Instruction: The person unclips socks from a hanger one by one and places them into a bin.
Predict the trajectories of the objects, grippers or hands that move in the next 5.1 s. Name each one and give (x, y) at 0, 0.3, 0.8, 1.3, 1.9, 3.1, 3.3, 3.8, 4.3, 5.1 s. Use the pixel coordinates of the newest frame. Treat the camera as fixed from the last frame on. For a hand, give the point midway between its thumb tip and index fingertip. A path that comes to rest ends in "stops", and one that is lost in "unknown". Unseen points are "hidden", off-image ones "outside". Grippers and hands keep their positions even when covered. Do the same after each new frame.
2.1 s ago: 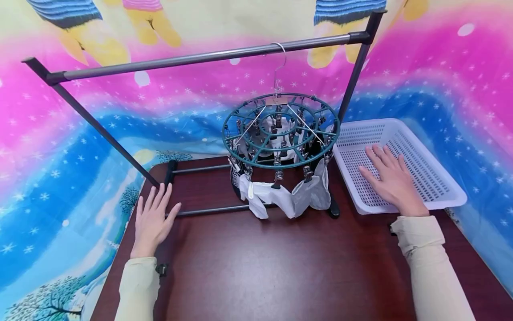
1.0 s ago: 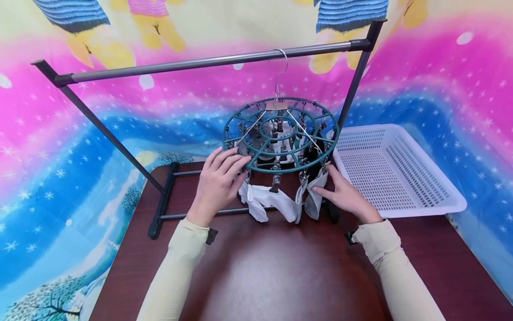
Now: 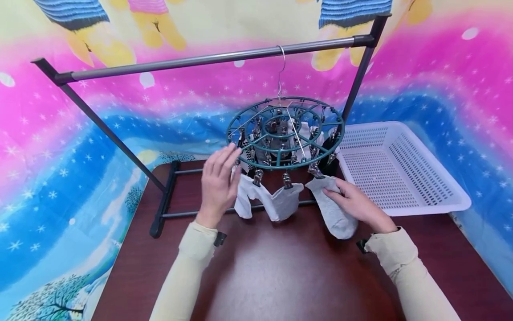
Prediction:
grey ankle sock: (333, 207) (333, 209) (336, 212) (334, 213) (338, 201) (341, 204) (341, 205) (342, 208) (358, 218) (368, 197)
left hand: (245, 160) (310, 204) (315, 180) (323, 177) (308, 173) (307, 176) (308, 177) (310, 180) (307, 178) (299, 174)
right hand: (328, 194) (324, 193) (325, 201) (330, 206) (338, 204) (351, 207) (352, 207) (347, 209) (350, 207) (360, 179)

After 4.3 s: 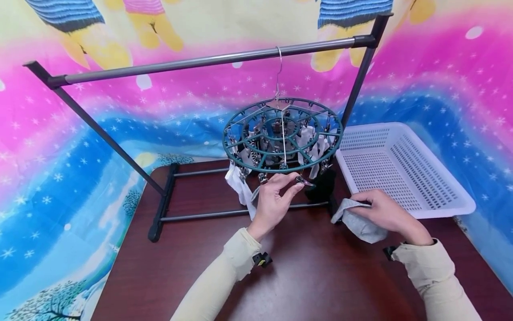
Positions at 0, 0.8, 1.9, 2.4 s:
grey ankle sock: (359, 222) (369, 201) (370, 132) (376, 139)
left hand: (306, 182) (298, 177) (293, 178) (293, 179)
right hand: (350, 211) (361, 182) (376, 117) (378, 125)

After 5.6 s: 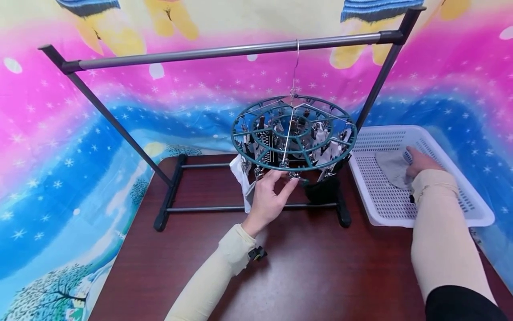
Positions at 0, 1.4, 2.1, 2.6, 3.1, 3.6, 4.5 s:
grey ankle sock: hidden hidden (287, 205) (287, 205) (287, 205) (287, 205) (303, 207)
left hand: (299, 179) (311, 189) (261, 157) (262, 161) (268, 164) (277, 168) (292, 170)

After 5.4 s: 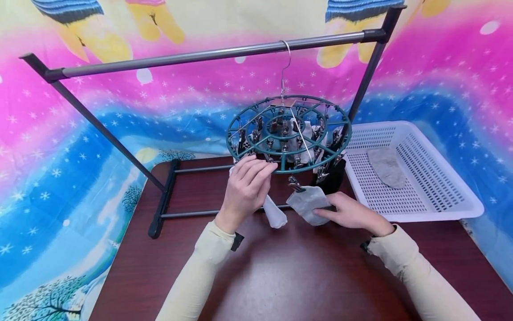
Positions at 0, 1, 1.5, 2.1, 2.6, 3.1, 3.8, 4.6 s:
grey ankle sock: (309, 205) (325, 211) (325, 211) (326, 210) (325, 212) (326, 213) (325, 214) (338, 221)
left hand: (276, 170) (288, 188) (302, 185) (300, 183) (297, 184) (297, 186) (294, 185) (291, 183)
right hand: (318, 214) (327, 212) (327, 213) stops

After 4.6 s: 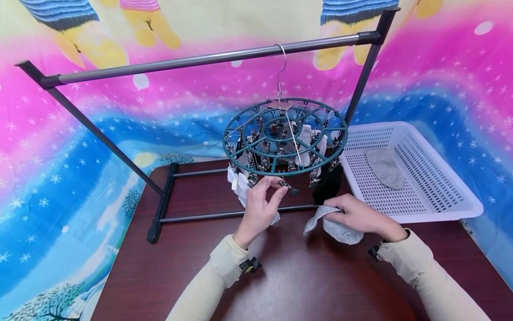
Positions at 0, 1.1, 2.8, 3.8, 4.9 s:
grey ankle sock: (335, 225) (370, 165) (363, 154) hidden (361, 168)
right hand: (327, 219) (364, 151) (373, 140) unknown

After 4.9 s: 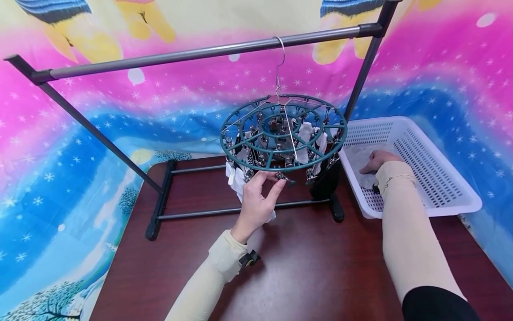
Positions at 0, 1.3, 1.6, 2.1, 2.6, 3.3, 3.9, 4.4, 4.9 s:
black sock: (325, 181) (325, 181) (325, 181) (325, 181) (325, 181) (312, 190) (316, 198) (328, 201) (335, 214)
left hand: (284, 179) (283, 183) (283, 183) (275, 183) (264, 179) (254, 175) (284, 199) (326, 196) (333, 171)
right hand: (369, 168) (372, 168) (372, 164) (359, 159) (344, 176) (318, 194) (313, 201) (318, 200) (321, 203)

